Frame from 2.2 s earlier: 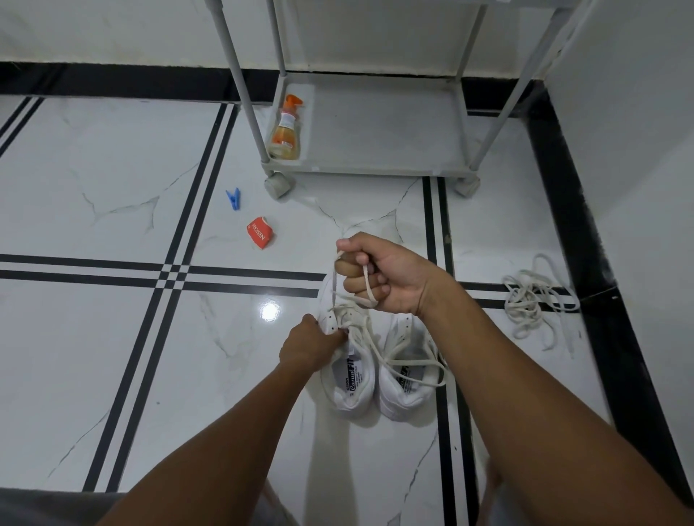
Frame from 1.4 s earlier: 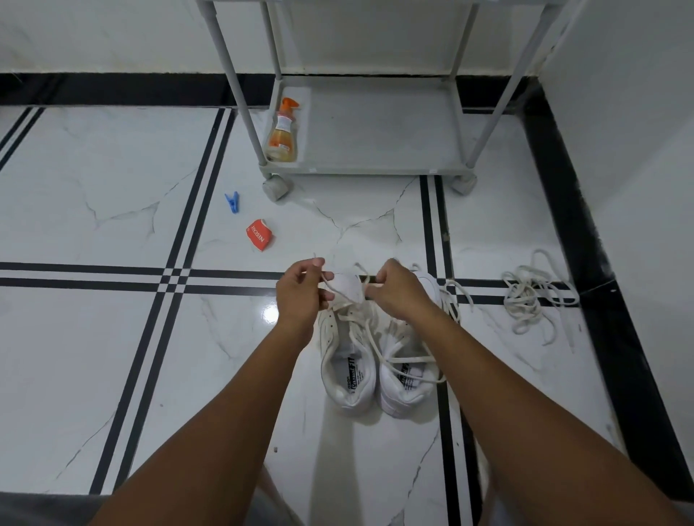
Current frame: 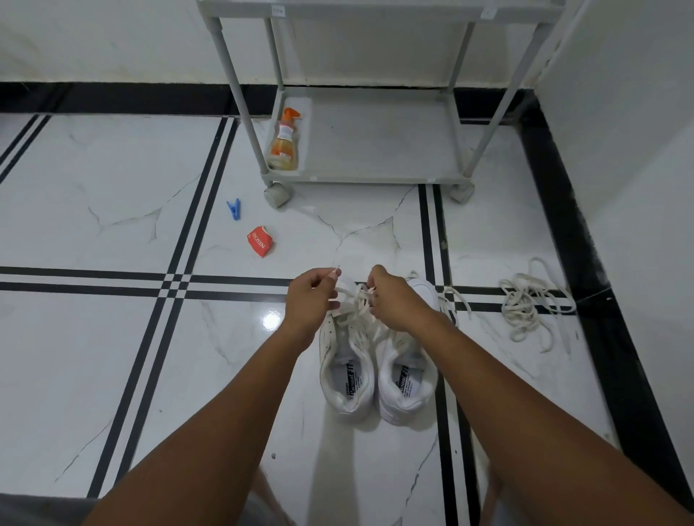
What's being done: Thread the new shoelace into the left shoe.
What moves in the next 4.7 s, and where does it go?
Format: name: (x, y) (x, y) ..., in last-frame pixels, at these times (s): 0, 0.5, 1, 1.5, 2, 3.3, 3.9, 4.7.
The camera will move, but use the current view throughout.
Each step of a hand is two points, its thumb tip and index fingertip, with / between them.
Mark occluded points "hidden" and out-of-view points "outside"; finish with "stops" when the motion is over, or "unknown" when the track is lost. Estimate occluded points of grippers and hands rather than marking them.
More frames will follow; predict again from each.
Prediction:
off-white shoelace: (356, 297) (353, 293) (346, 282) (350, 299) (356, 306) (355, 257) (363, 214) (368, 247)
left hand: (335, 271)/(341, 274) (347, 275)/(352, 277) (333, 267)/(339, 263) (328, 259)/(332, 255) (329, 285)/(339, 288) (341, 165)/(353, 159) (356, 51)/(372, 44) (326, 132)/(337, 126)
right hand: (379, 301)/(370, 291) (365, 277)/(360, 271) (357, 287)/(351, 282) (355, 291)/(354, 295) (368, 275)/(363, 280) (363, 169)/(356, 159) (388, 57)/(380, 40) (385, 142)/(379, 132)

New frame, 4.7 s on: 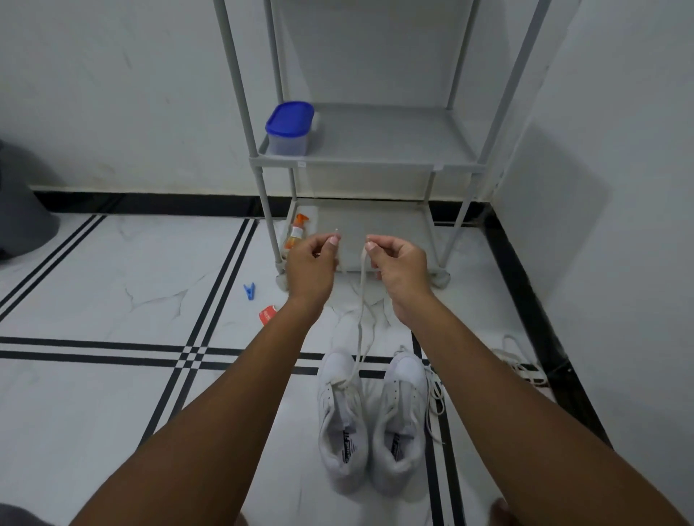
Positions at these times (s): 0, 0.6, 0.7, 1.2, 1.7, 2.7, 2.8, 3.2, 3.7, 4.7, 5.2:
off-white shoelace: (360, 317) (349, 347) (353, 360) (350, 369) (338, 367) (340, 374) (341, 374) (344, 379) (332, 387) (334, 385) (335, 381)
left hand: (332, 239)/(339, 235) (310, 361)/(296, 345) (329, 372)/(323, 360) (335, 370)/(331, 377) (307, 362)/(305, 369) (290, 323)/(287, 338) (283, 319)/(282, 334) (337, 381)/(305, 370) (323, 393)/(336, 389) (325, 384)/(335, 386) (310, 363)/(319, 367)
right hand: (371, 245)/(367, 239) (397, 320)/(393, 316) (389, 328)/(384, 325) (381, 331)/(375, 328) (384, 333)/(379, 330) (385, 347)/(380, 349) (391, 341)/(383, 343) (382, 378)/(379, 369) (342, 385)/(338, 390) (349, 386)/(342, 387) (343, 391)/(358, 390)

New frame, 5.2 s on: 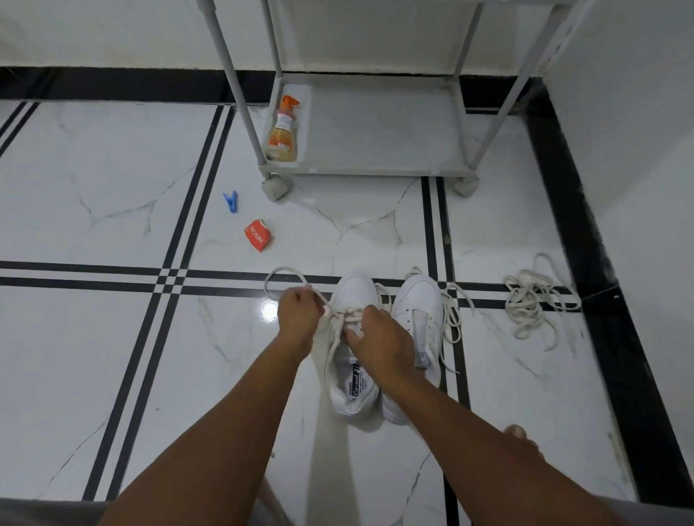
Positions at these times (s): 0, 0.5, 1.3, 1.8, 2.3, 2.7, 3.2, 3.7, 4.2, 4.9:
off-white shoelace: (337, 311) (335, 304) (328, 301) (330, 322) (329, 325) (330, 328) (322, 313) (342, 306) (354, 316) (350, 314)
left hand: (307, 292)/(319, 296) (294, 271)/(307, 275) (290, 268)/(293, 273) (305, 326)/(313, 321) (302, 335)/(305, 341) (289, 297)/(296, 296) (309, 280)/(309, 287) (327, 299)/(328, 305) (351, 312)/(354, 321) (343, 311)/(343, 315)
right hand: (347, 323)/(365, 321) (354, 322)/(366, 319) (353, 320)/(367, 318) (354, 320)/(368, 320) (353, 321)/(367, 319) (352, 320)/(363, 324) (348, 321)/(355, 319) (364, 321)/(357, 324) (357, 315)/(352, 327) (361, 317)/(349, 325)

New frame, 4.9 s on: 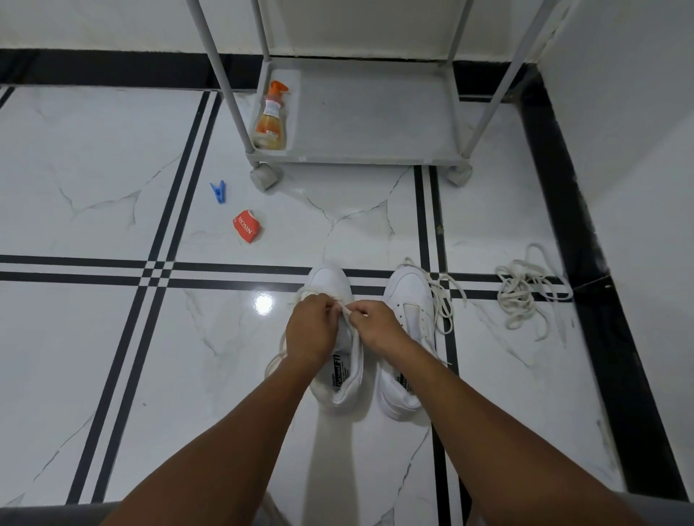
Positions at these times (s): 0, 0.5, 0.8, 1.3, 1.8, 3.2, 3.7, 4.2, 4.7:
off-white shoelace: (340, 307) (338, 307) (332, 311) (330, 311) (335, 310) (317, 314) (316, 314) (341, 299) (322, 306)
left hand: (333, 304)/(334, 308) (331, 309)/(336, 306) (331, 327)/(303, 306) (333, 319)/(283, 288) (333, 319)/(293, 293) (302, 346)/(288, 339) (275, 327)/(277, 336) (331, 294)/(330, 297) (243, 275)/(246, 289)
right hand: (352, 310)/(340, 318) (342, 308)/(339, 308) (370, 274)/(363, 275) (355, 250)/(350, 273) (344, 263)/(353, 291) (335, 310)/(359, 315) (344, 324)/(354, 321) (355, 314)/(354, 321) (357, 313)/(357, 321)

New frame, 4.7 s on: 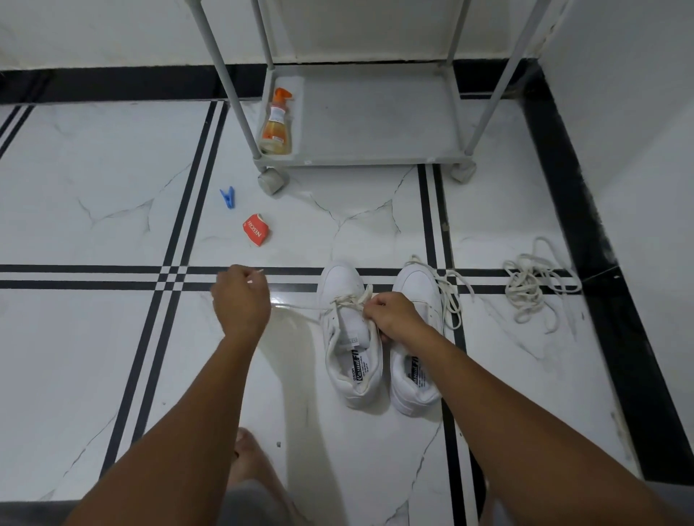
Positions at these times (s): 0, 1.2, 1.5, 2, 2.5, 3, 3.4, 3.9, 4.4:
off-white shoelace: (332, 305) (355, 301) (346, 303) (337, 304) (339, 300) (341, 305) (362, 315) (358, 312) (370, 313)
white sneaker: (419, 338) (419, 338) (419, 338) (419, 338) (419, 338) (419, 338) (434, 333) (435, 328) (440, 329)
left hand: (255, 276)/(258, 290) (356, 312)/(355, 313) (338, 334)/(320, 300) (321, 339)/(313, 333) (321, 337)/(314, 331) (325, 338)/(319, 334) (324, 341)/(319, 334) (326, 337)/(319, 331) (331, 338)/(318, 325)
right hand: (366, 310)/(366, 318) (366, 301)/(360, 308) (378, 287)/(370, 290) (360, 283)/(359, 307) (349, 299)/(363, 320) (349, 298)/(358, 315) (389, 324)/(384, 323) (386, 326)/(382, 324) (387, 299)/(384, 300)

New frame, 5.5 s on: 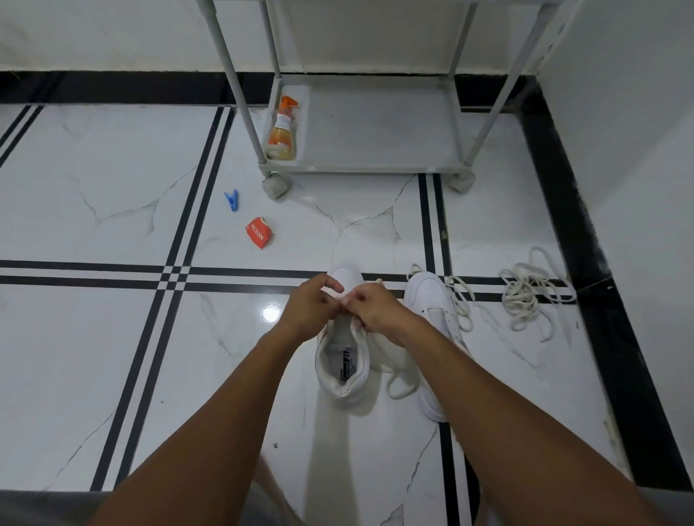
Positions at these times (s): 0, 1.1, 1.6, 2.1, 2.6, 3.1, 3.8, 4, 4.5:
off-white shoelace: (352, 306) (332, 316) (332, 314) (338, 304) (351, 308) (343, 305) (343, 305) (346, 307) (349, 309)
left hand: (342, 305)/(339, 293) (324, 330)/(329, 334) (317, 327)/(331, 328) (297, 285)/(305, 286) (301, 286)/(307, 299) (301, 268)/(304, 275) (324, 279)/(321, 282) (332, 300)/(309, 299) (326, 292)/(316, 302)
right hand: (346, 299)/(343, 309) (341, 315)/(337, 322) (337, 315)/(331, 321) (357, 334)/(372, 308) (363, 328)/(377, 318) (363, 327)/(378, 321) (360, 327)/(375, 323) (348, 338)/(369, 332) (384, 341)/(383, 343)

